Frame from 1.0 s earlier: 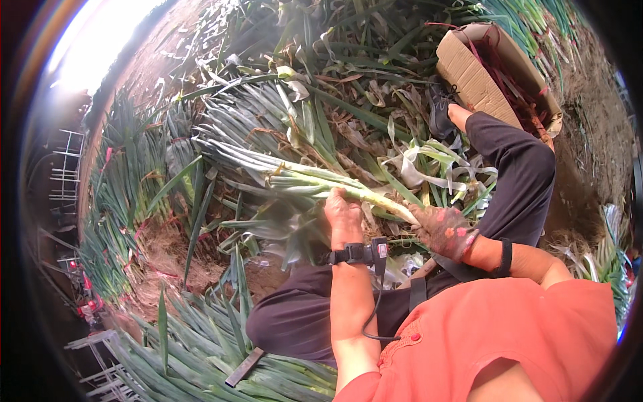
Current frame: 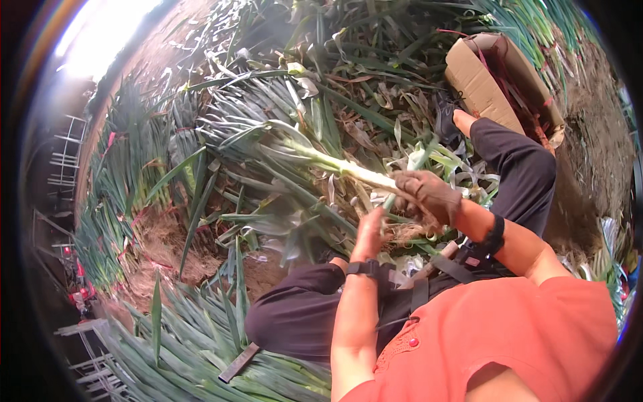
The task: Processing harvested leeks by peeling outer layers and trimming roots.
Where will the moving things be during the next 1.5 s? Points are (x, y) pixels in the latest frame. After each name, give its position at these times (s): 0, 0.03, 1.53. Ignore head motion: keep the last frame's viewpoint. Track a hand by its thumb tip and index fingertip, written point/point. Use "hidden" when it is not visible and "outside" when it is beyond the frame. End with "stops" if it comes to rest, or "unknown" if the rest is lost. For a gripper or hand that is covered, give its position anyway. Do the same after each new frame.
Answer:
leek with white stalk and green leaves: (330, 163) (329, 167) (313, 177)
left hand: (382, 205)/(388, 208) (367, 198)/(372, 203) (347, 193)/(350, 196)
right hand: (395, 184)/(385, 184) (400, 184)/(389, 185) (386, 215)/(388, 208)

